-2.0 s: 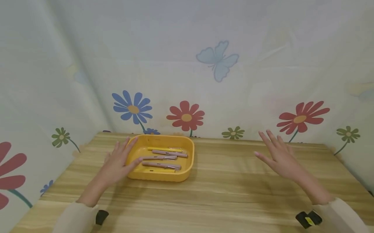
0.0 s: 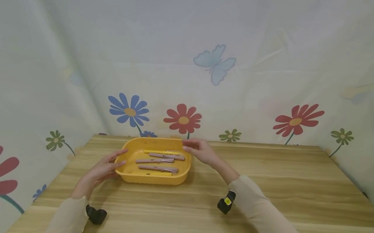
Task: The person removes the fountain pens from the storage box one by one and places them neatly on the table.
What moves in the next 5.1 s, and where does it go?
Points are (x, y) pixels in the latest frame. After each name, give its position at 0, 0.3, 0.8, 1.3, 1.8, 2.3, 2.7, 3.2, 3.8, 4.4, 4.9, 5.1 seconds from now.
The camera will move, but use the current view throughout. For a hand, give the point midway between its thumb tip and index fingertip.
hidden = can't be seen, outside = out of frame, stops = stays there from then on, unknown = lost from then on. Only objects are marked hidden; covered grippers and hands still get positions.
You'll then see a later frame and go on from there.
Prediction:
yellow fountain pen: (162, 152) (162, 152) (162, 152) (162, 152) (160, 154) (161, 156) (159, 148) (179, 140) (209, 137) (232, 146) (242, 152) (243, 154)
right hand: (179, 144) (172, 145) (164, 146) (163, 148) (168, 155) (170, 154) (168, 145) (188, 138) (217, 136) (238, 145) (247, 151) (248, 154)

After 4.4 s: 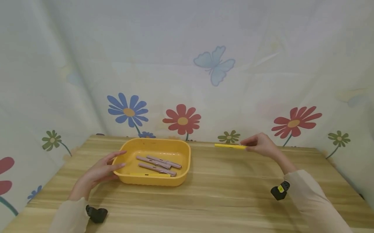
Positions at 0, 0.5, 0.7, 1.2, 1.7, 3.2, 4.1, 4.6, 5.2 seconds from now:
yellow fountain pen: (232, 146) (242, 153) (243, 155) stops
right hand: (237, 146) (246, 153) (246, 155) (247, 155) (246, 156) (237, 147) (202, 142) (179, 148) (166, 153)

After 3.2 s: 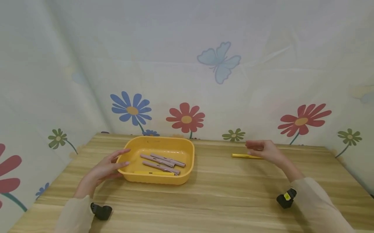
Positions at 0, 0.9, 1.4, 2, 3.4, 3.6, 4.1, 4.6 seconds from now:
pale pink fountain pen: (168, 160) (168, 160) (168, 160) (168, 160) (165, 156) (164, 156) (165, 153) (167, 148)
right hand: (242, 146) (206, 141) (182, 147) (169, 152) (170, 159) (171, 158) (172, 154) (174, 146)

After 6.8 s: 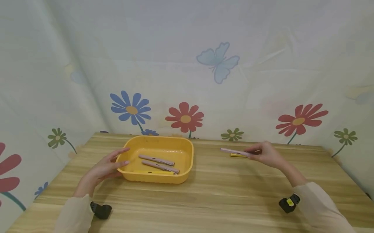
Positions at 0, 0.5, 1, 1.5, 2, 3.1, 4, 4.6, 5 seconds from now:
pale pink fountain pen: (237, 152) (247, 158) (249, 160) stops
right hand: (241, 153) (251, 157) (252, 160) (251, 161) (252, 161) (243, 152) (213, 142) (191, 140) (181, 142)

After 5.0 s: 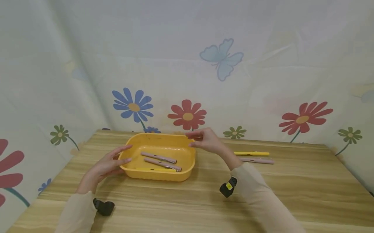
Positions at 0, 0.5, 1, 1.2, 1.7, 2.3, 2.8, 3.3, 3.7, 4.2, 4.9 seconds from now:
pale pink fountain pen: (159, 157) (159, 157) (159, 157) (159, 157) (158, 155) (160, 154) (161, 154) (163, 148) (174, 148) (190, 150) (216, 151)
right hand: (184, 140) (167, 146) (162, 153) (161, 156) (162, 156) (164, 159) (167, 155) (171, 147) (181, 147) (197, 150) (224, 152)

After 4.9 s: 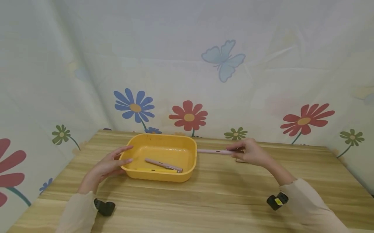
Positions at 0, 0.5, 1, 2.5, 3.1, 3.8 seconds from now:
pale pink fountain pen: (217, 152) (238, 160) (251, 165) (256, 169) (259, 170) (259, 170)
right hand: (225, 153) (243, 160) (254, 166) (260, 170) (258, 163) (240, 148)

